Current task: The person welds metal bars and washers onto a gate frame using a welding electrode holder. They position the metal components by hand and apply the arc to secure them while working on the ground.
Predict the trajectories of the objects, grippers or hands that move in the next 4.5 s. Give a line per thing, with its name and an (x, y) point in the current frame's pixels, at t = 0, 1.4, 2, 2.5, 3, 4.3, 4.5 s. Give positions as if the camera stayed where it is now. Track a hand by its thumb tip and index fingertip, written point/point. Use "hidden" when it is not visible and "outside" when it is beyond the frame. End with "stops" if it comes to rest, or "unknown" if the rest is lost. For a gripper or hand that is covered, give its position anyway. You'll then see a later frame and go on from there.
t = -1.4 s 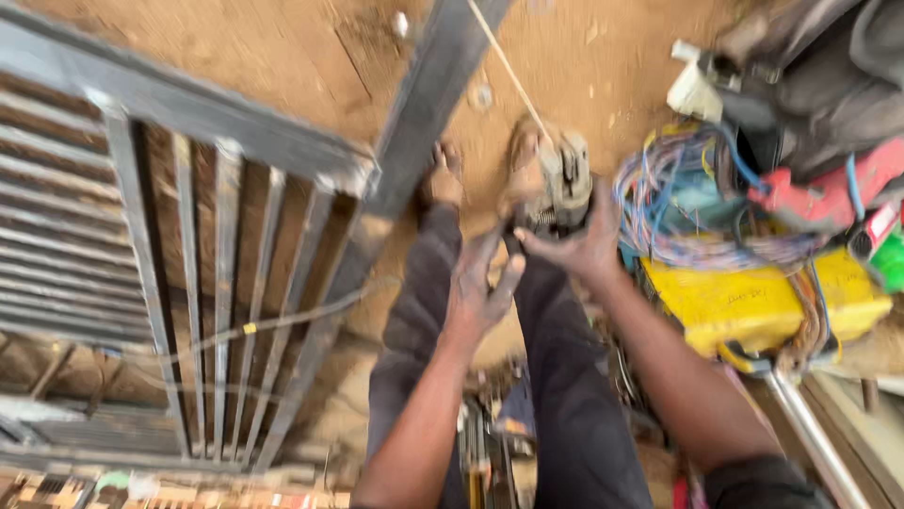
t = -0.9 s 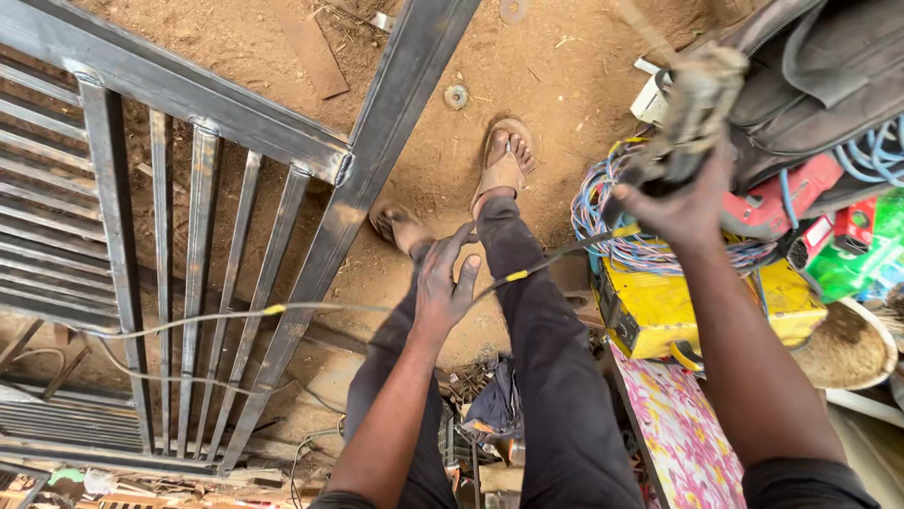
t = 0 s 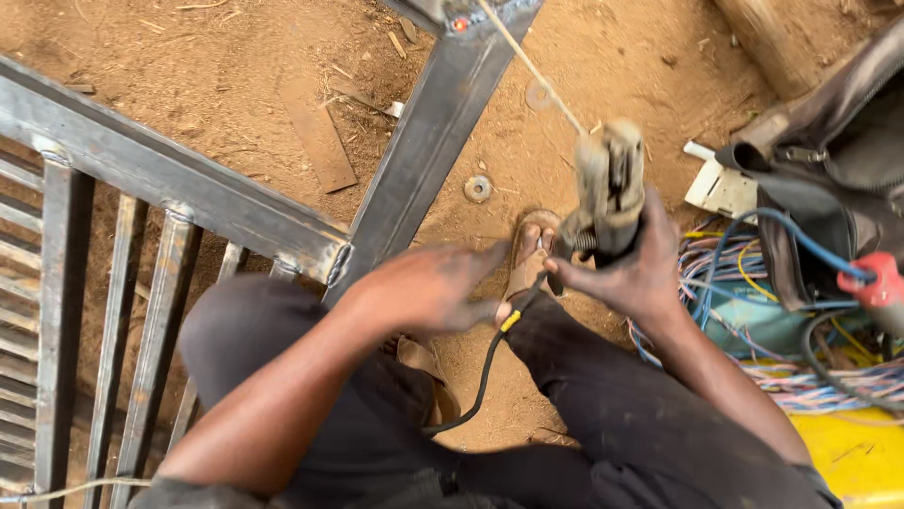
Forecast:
welding electrode holder with rod and cable: (607, 195) (575, 193) (580, 196) (575, 190) (571, 190) (574, 199) (569, 193)
left hand: (506, 307)/(501, 247) (521, 277)/(512, 260) (519, 274)/(513, 258) stops
right hand: (552, 259)/(605, 190) (522, 250)/(576, 204) (524, 246)/(580, 205) (524, 248)/(578, 203) (521, 246)/(576, 207) stops

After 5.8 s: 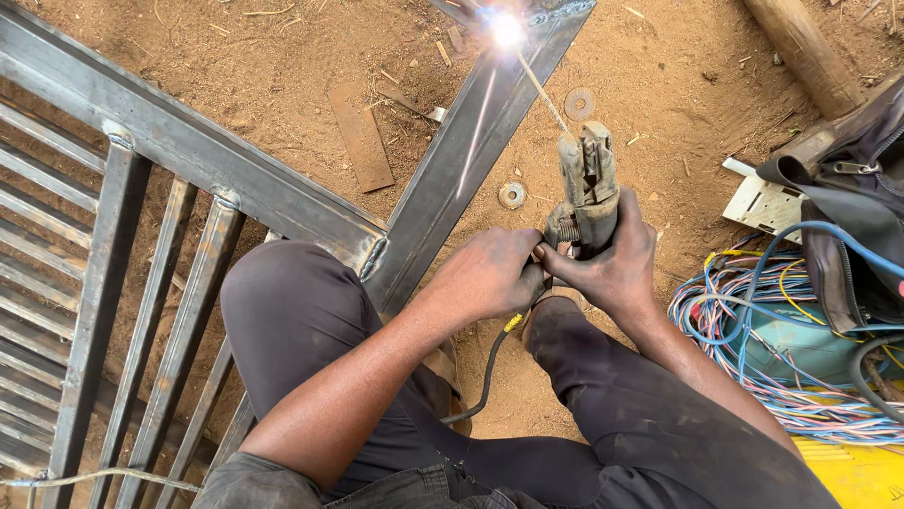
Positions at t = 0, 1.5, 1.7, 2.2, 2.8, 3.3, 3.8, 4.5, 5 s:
welding electrode holder with rod and cable: (589, 192) (774, 292) (812, 338) (835, 344) (835, 316) (821, 284) (690, 243) (632, 228) (613, 214)
short thin metal rod stub: hidden hidden hidden hidden hidden hidden (508, 64) (500, 49) (505, 46)
left hand: (541, 273)/(533, 258) (546, 293)/(531, 276) (552, 289)/(541, 268) (594, 200)/(599, 201) (606, 193)/(620, 187) (623, 186)/(624, 178) (496, 71)/(489, 65) (491, 61)/(473, 62) (494, 63)/(484, 64)
right hand: (541, 245)/(595, 211) (718, 302)/(792, 262) (781, 337)/(838, 298) (781, 341)/(836, 317) (768, 316)/(822, 299) (736, 291)/(793, 271) (617, 279)/(680, 239) (571, 273)/(630, 220) (556, 262)/(611, 211)

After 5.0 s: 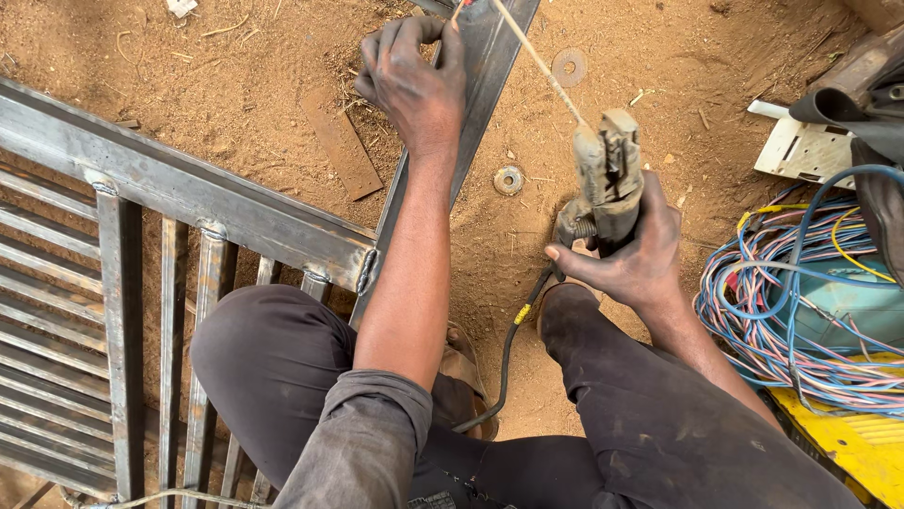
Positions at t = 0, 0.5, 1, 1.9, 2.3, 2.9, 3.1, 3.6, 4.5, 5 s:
welding electrode holder with rod and cable: (607, 184) (584, 180) (581, 174) (578, 172) (576, 170) (578, 169) (578, 169) (612, 170) (589, 161) (583, 163)
left hand: (450, 33)/(440, 36) (451, 30)/(442, 33) (449, 30)/(442, 35) (453, 32)/(442, 38) (439, 37)/(436, 36) (339, 59)/(346, 64) (342, 60)/(347, 65) (375, 46)/(345, 47) (363, 44)/(364, 34) (367, 68)/(375, 42)
right hand: (551, 247)/(605, 180) (540, 244)/(591, 187) (538, 237)/(588, 184) (537, 234)/(586, 182) (532, 233)/(584, 185) (534, 230)/(585, 178) (533, 230)/(584, 178) (546, 228)/(613, 149) (539, 226)/(581, 178) (533, 227)/(581, 174)

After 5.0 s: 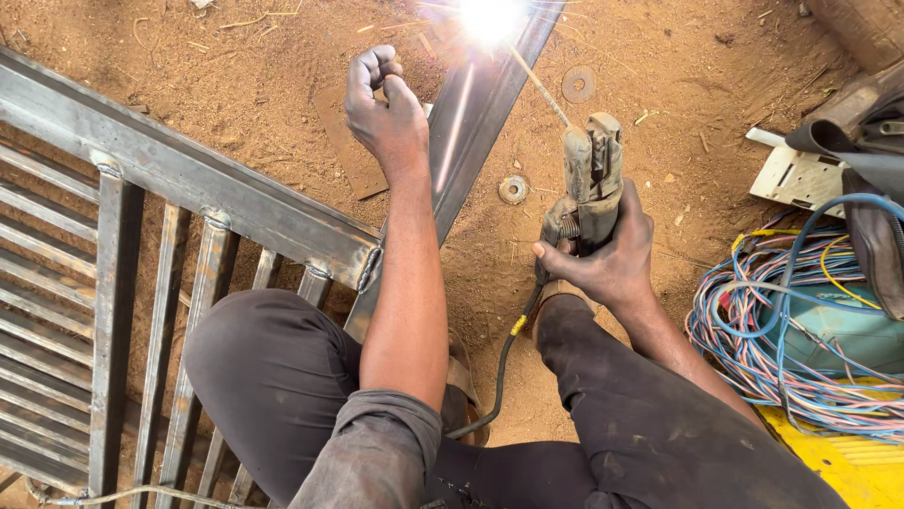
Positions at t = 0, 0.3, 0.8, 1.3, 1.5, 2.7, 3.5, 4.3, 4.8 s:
welding electrode holder with rod and cable: (589, 184) (591, 181) (595, 178) (603, 183) (615, 182) (628, 177) (575, 179) (578, 173) (581, 171)
left hand: (386, 83)/(395, 59) (382, 88)/(383, 62) (381, 88)/(382, 66) (381, 92)/(378, 76) (420, 72)/(390, 55) (438, 30)/(424, 37) (333, 105)/(330, 81) (323, 117)/(314, 90) (322, 116)/(315, 90)
right hand: (538, 243)/(586, 194) (539, 243)/(589, 189) (538, 241)/(583, 188) (541, 242)/(591, 181) (550, 240)/(605, 177) (557, 234)/(620, 174) (527, 239)/(573, 188) (524, 235)/(571, 179) (525, 233)/(574, 176)

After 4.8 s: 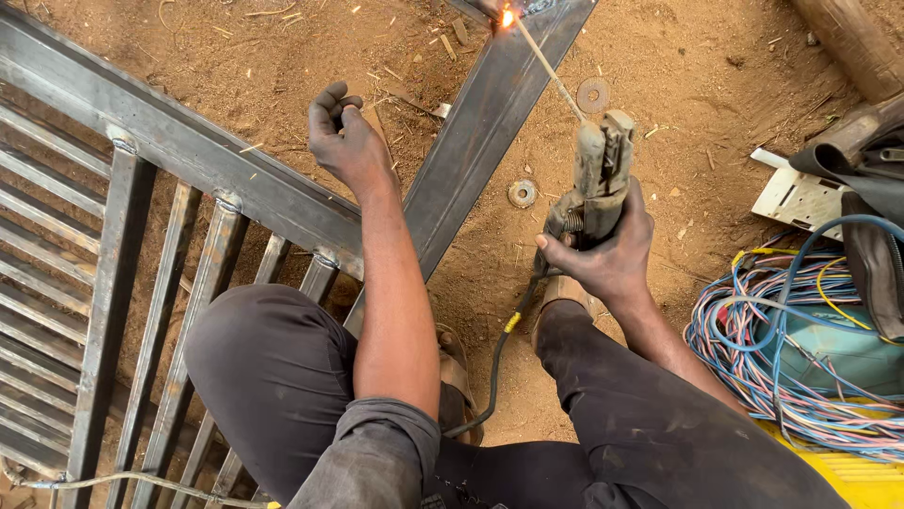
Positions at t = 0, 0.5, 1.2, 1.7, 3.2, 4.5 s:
welding electrode holder with rod and cable: (599, 180) (602, 189) (644, 198) (675, 197) (656, 187) (654, 194)
left hand: (350, 114)/(346, 89) (351, 117)/(347, 95) (344, 117)/(341, 99) (536, 146)/(526, 134) (598, 260)/(599, 205) (593, 259)/(595, 207)
right hand: (541, 236)/(591, 183) (544, 235)/(593, 189) (571, 240)/(635, 195) (609, 228)/(666, 190) (593, 223)/(636, 186) (588, 225)/(634, 191)

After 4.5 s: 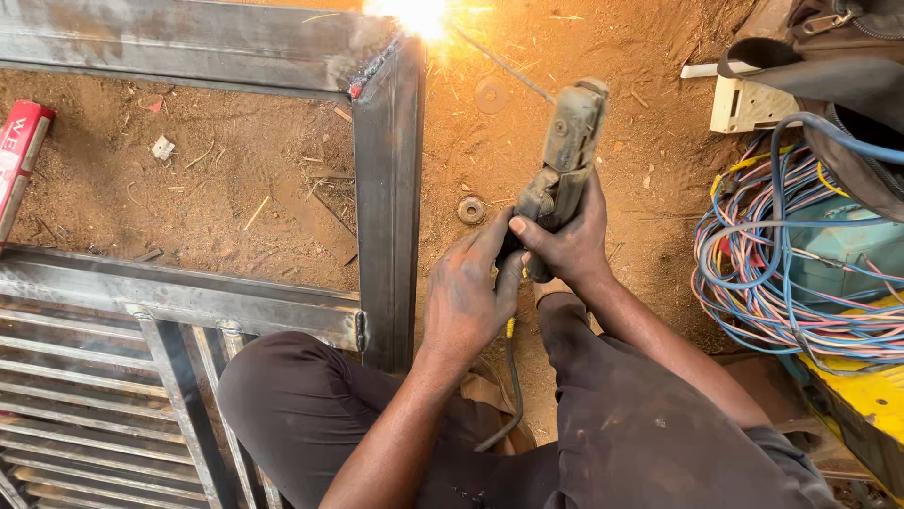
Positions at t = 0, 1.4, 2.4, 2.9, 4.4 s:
welding electrode holder with rod and cable: (561, 167) (552, 168) (571, 168) (513, 194) (542, 172)
left hand: (523, 257)/(504, 208) (515, 258)/(500, 208) (535, 264)/(521, 218) (521, 274)/(498, 248) (514, 257)/(501, 240)
right hand: (514, 221)/(552, 164) (508, 220)/(546, 163) (561, 194)/(550, 165) (492, 236)/(531, 175) (500, 223)/(537, 171)

